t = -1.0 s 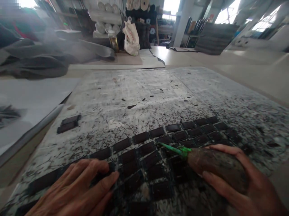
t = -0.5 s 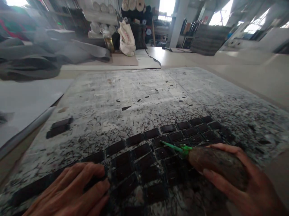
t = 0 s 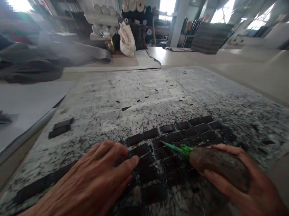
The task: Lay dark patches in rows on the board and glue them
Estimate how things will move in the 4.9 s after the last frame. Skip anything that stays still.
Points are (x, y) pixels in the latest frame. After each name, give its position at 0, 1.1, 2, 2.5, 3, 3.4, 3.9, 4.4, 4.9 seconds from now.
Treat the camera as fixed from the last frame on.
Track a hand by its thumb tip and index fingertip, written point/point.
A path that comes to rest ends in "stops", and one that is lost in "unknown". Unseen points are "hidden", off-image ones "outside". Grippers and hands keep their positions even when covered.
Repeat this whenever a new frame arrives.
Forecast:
brown glue bottle with green nozzle: (215, 165) (223, 164) (232, 162) (235, 161) (243, 160) (246, 157) (248, 156) (248, 154) (253, 151)
left hand: (121, 175)/(139, 163) (155, 154)/(159, 151) (162, 153)/(160, 156) (169, 145)/(169, 145) (170, 142)/(171, 143) (171, 142)/(171, 144) (174, 139)/(172, 143) (184, 130)/(187, 135) (185, 129)/(185, 135)
right hand: (208, 165)/(213, 151) (216, 163)/(221, 152) (226, 163)/(231, 150) (229, 162)/(235, 150) (239, 155)/(241, 148) (240, 154)/(242, 147) (243, 154)/(247, 148) (243, 151)/(247, 146) (248, 147)/(250, 143)

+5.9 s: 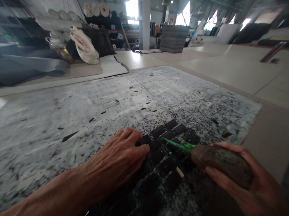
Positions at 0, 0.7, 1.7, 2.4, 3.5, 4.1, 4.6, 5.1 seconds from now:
brown glue bottle with green nozzle: (217, 162) (218, 162) (220, 159) (226, 154) (229, 154) (231, 152) (232, 149) (234, 147)
left hand: (139, 154)/(143, 161) (144, 151)/(142, 162) (152, 139)/(162, 142) stops
right hand: (210, 162)/(214, 148) (212, 162)/(216, 149) (212, 157)/(218, 148) (219, 154)/(226, 143) (221, 157)/(228, 145) (226, 148)/(229, 138) (225, 149)/(233, 140) (227, 146)/(236, 139)

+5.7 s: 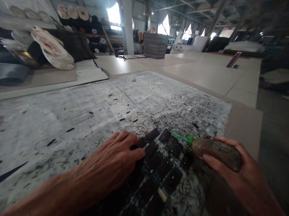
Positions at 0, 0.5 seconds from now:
left hand: (131, 158)/(141, 165) (137, 154)/(144, 162)

